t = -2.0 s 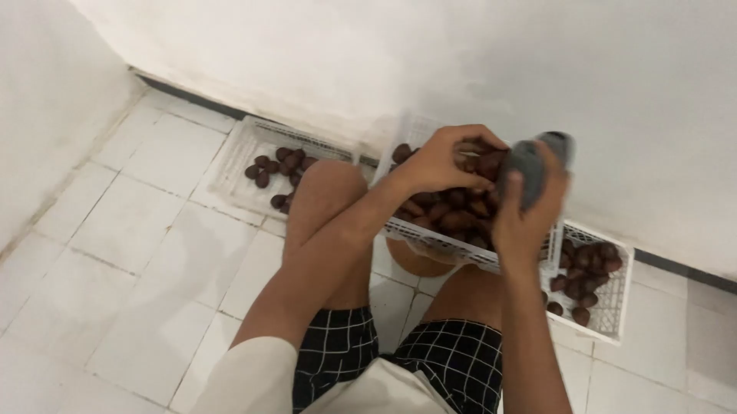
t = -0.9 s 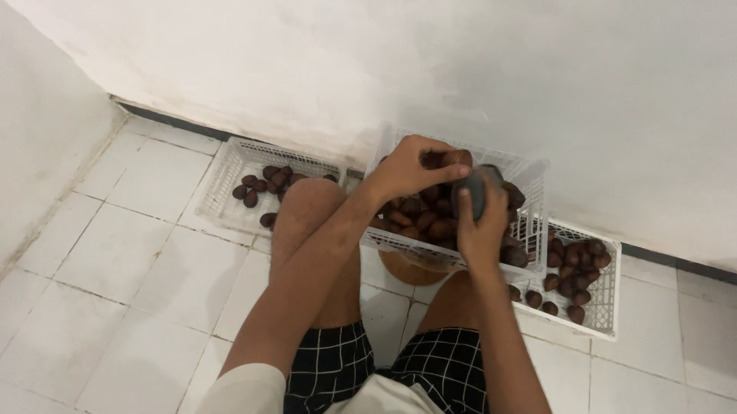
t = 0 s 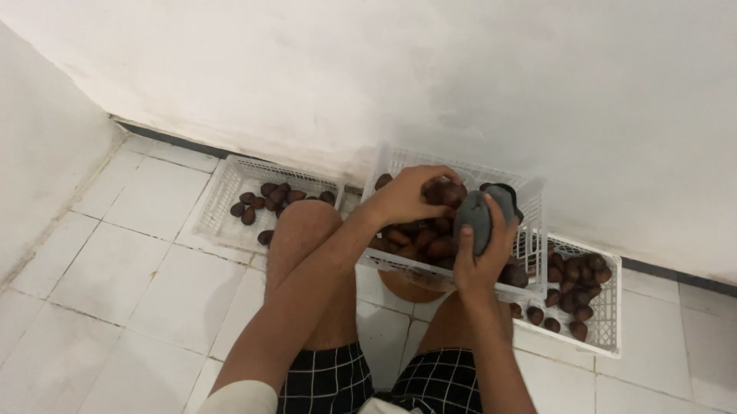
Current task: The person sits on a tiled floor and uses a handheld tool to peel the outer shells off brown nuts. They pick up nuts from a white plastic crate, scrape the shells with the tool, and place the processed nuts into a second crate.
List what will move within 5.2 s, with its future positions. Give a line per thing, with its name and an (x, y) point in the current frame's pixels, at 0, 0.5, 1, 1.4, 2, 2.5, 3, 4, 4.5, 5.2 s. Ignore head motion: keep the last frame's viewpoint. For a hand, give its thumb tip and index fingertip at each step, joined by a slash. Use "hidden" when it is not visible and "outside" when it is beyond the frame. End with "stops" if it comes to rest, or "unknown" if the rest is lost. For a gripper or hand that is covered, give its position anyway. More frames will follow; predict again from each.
left hand: (458, 211)/(462, 183) (462, 204)/(467, 171) (460, 200)/(456, 166) (461, 202)/(461, 167) (461, 201)/(463, 167) (460, 201)/(463, 168) (461, 201)/(464, 167) (441, 204)/(452, 174) (434, 206)/(445, 174) (432, 209)/(446, 179)
right hand: (471, 223)/(489, 194) (476, 204)/(489, 194) (471, 210)/(480, 197) (470, 209)/(478, 197) (469, 210)/(476, 197) (469, 211)/(475, 197) (467, 209)/(475, 198) (467, 211)/(476, 198) (466, 213)/(476, 200) (472, 213)/(480, 199)

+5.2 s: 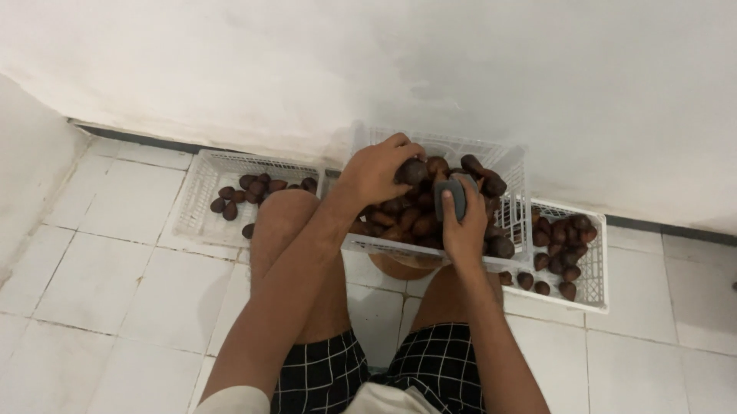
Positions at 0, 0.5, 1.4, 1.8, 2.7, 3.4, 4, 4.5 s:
gray scrubbing cloth: (453, 197) (464, 194) (455, 195) (454, 195) (454, 196) (460, 196) (468, 185) (467, 190)
round dark brown nut: (413, 171) (419, 178) (421, 192) (421, 193) (420, 192) (439, 175) (438, 169) (436, 163)
left hand: (410, 188)/(422, 155) (417, 195)/(427, 163) (415, 211)/(429, 182) (416, 210)/(430, 181) (417, 209)/(430, 178) (440, 194)/(450, 159) (440, 190)/(446, 153) (443, 187)/(445, 147)
right hand: (450, 188)/(458, 173) (457, 194)/(470, 176) (453, 190)/(457, 171) (454, 190)/(458, 170) (454, 191)/(458, 172) (460, 187)/(467, 169) (470, 175)/(480, 157) (466, 181)/(476, 160)

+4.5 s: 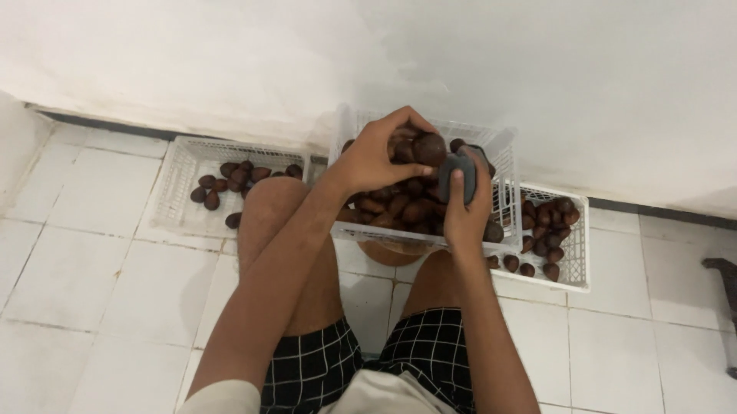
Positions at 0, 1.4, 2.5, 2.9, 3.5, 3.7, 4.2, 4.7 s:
gray scrubbing cloth: (459, 176) (442, 190) (471, 153) (483, 154) (480, 151) (450, 150) (420, 147) (373, 151)
round dark brown nut: (428, 148) (424, 130) (429, 138) (430, 133) (422, 137) (414, 137) (384, 140) (321, 166)
left hand: (436, 173)/(438, 131) (433, 149)/(431, 111) (436, 151)/(427, 119) (432, 149)/(420, 118) (421, 156)/(422, 115) (417, 156)/(407, 122) (397, 156)/(397, 113) (338, 183)/(332, 143)
right hand: (459, 167)/(468, 145) (439, 182)/(443, 164) (471, 147)/(481, 120) (478, 165)/(499, 122) (490, 157)/(503, 118) (454, 139)/(457, 119) (398, 163)/(419, 122) (361, 163)/(373, 124)

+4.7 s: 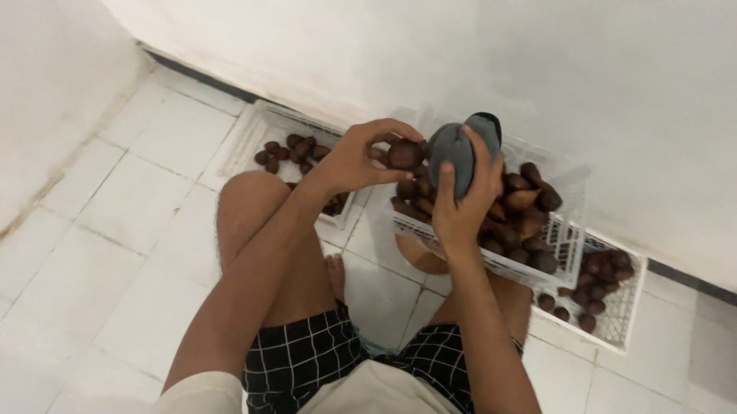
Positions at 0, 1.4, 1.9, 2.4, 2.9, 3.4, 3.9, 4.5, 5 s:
gray scrubbing cloth: (461, 152) (348, 154) (393, 154) (490, 155) (561, 177) (599, 180) (509, 207) (505, 208) (502, 208)
round dark brown nut: (404, 155) (314, 158) (358, 161) (448, 147) (520, 158) (533, 174) (520, 157) (389, 145) (316, 181)
left hand: (415, 175)/(421, 136) (330, 179)/(318, 137) (364, 176)/(365, 142) (455, 172)/(461, 126) (518, 182)/(535, 138) (528, 191)/(552, 153) (516, 182)/(532, 130) (394, 163)/(393, 135) (321, 200)/(312, 191)
right hand: (448, 161)/(466, 127) (332, 156)/(340, 127) (382, 151)/(391, 123) (483, 151)/(500, 121) (570, 168)/(569, 144) (589, 171)/(610, 147) (491, 200)/(508, 193) (491, 202)/(506, 190) (488, 204)/(502, 188)

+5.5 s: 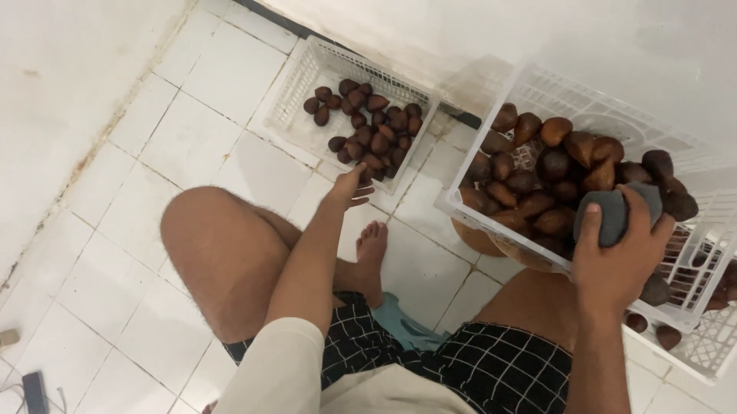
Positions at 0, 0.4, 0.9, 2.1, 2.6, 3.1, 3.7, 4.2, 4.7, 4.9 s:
pointed reddish brown nut: (555, 131) (555, 131) (555, 131) (555, 131) (555, 131) (555, 131) (572, 144) (581, 147) (590, 150) (590, 153)
left hand: (364, 164)/(369, 175) (345, 130)/(354, 142) (344, 64)/(335, 66) (516, 121)/(506, 89) (547, 135)/(541, 102) (561, 151)/(552, 118) (554, 161)/(548, 143) (558, 144)/(567, 143) (583, 153)/(580, 145) (578, 159)/(592, 142)

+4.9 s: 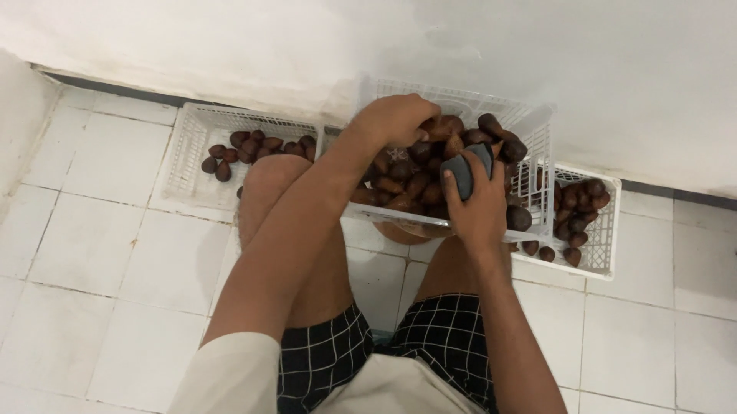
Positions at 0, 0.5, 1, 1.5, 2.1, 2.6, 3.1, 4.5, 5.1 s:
gray scrubbing cloth: (465, 170) (464, 170) (460, 172) (460, 172) (461, 173) (491, 160) (498, 151) (497, 149) (501, 146)
pointed reddish brown nut: (435, 131) (408, 129) (407, 127) (409, 128) (411, 131) (430, 143) (448, 139) (443, 144) (436, 156)
left hand: (426, 138)/(433, 123) (403, 142)/(411, 121) (403, 141)/(410, 122) (405, 141)/(410, 122) (407, 144)/(412, 126) (430, 153)/(436, 123) (452, 150)/(457, 123) (460, 157)/(454, 136) (449, 182)/(436, 140)
right hand: (448, 168)/(463, 152) (449, 169)/(462, 151) (445, 170)/(460, 154) (444, 170)/(459, 154) (444, 172)/(459, 155) (479, 157)/(531, 122) (484, 150)/(510, 110) (482, 156)/(498, 106) (493, 144)/(503, 103)

